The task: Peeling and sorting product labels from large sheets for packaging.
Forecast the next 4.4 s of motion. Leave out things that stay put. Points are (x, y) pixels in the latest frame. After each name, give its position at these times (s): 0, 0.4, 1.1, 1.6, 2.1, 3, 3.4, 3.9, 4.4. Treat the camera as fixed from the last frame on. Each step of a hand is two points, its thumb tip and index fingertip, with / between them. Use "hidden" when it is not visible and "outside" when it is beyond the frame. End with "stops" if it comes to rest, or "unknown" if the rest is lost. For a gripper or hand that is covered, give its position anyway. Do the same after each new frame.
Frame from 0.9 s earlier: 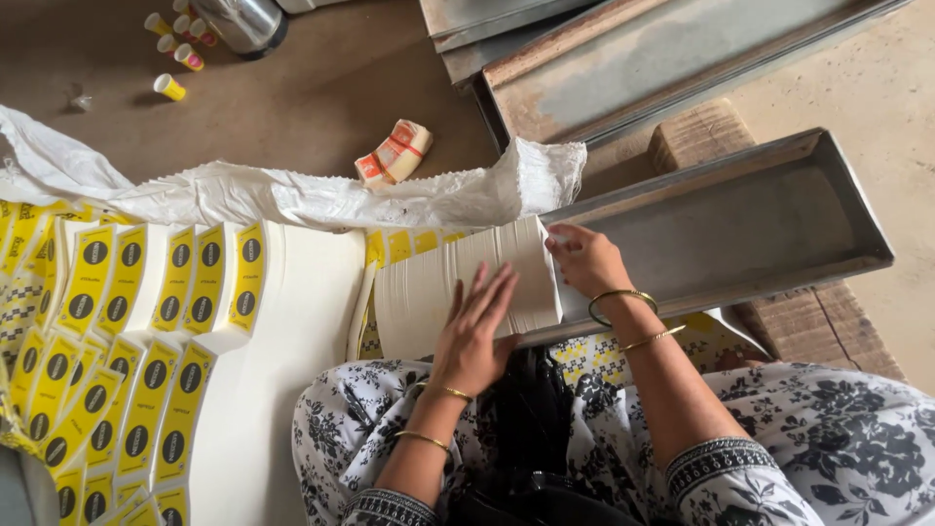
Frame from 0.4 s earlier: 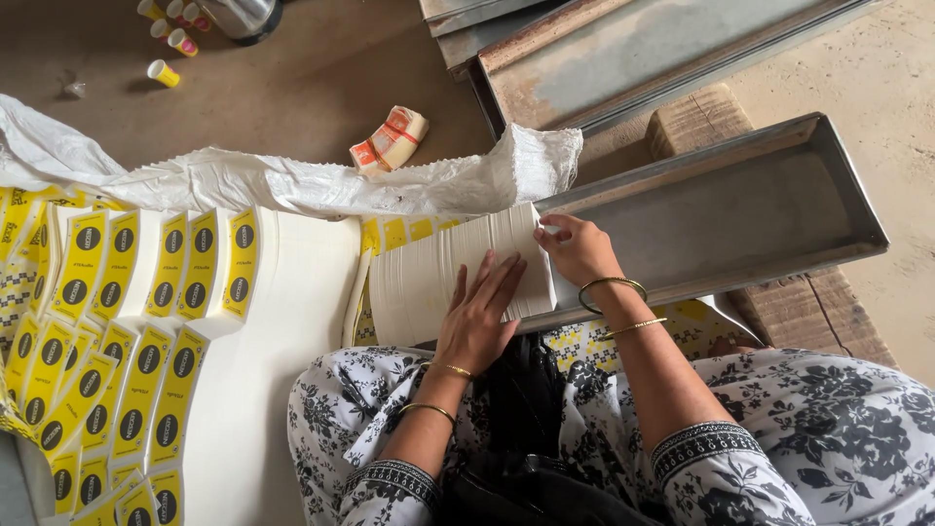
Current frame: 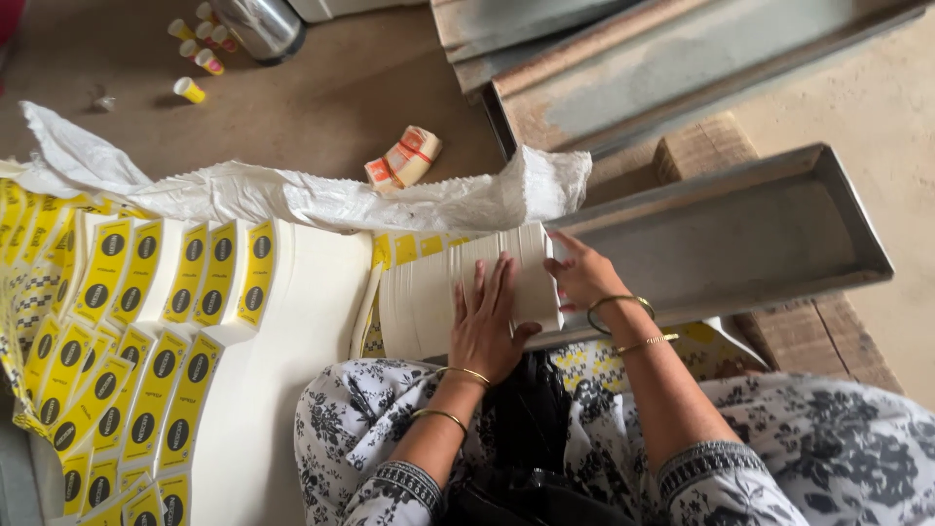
small bunch of yellow printed labels: (202, 275) (202, 275) (202, 275) (202, 275) (202, 275) (202, 275) (185, 289) (187, 287) (152, 320)
left hand: (544, 326)/(510, 257) (553, 299)/(510, 234) (554, 295)/(501, 235) (542, 319)/(508, 257) (548, 327)/(514, 261) (228, 288)/(217, 286) (206, 286)/(198, 289) (209, 318)/(211, 308) (165, 322)/(132, 305)
right hand: (544, 259)/(546, 234) (546, 265)/(547, 232) (547, 278)/(544, 240) (543, 277)/(547, 242) (544, 280)/(542, 245) (468, 286)/(461, 258) (246, 183)/(254, 200) (164, 224)/(236, 251) (104, 268)/(169, 260)

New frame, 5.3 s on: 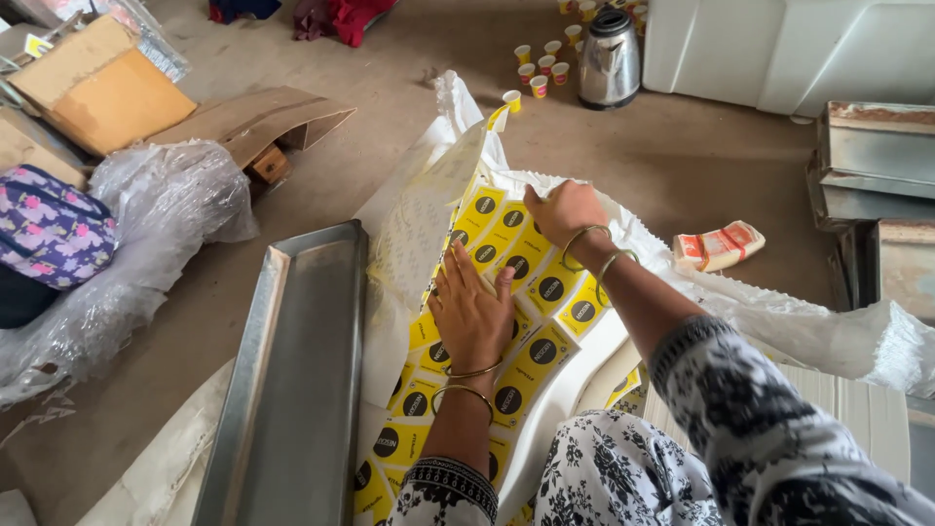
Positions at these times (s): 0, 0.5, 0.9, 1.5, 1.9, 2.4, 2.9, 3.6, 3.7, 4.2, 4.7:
small bunch of yellow printed labels: (538, 264) (642, 122) (886, 330) (917, 495) outside (932, 498) (801, 504) (625, 513) (637, 520) outside outside
left hand: (509, 267)/(454, 243) (516, 275)/(459, 249) (536, 283)/(506, 251) (879, 471)/(865, 458) (885, 445)/(839, 449) (930, 480)/(853, 437) outside/(642, 481) outside/(558, 442) (630, 489)/(587, 409) (611, 457)/(598, 427) (599, 503)/(618, 473)
right hand: (522, 190)/(548, 221) (676, 60)/(696, 68) (846, 193)/(878, 231) (934, 448)/(881, 458) (922, 456)/(915, 458) outside/(856, 437) (664, 518)/(649, 467) (653, 510)/(637, 462) (634, 519)/(625, 468) (749, 499)/(667, 444) outside/(679, 489)

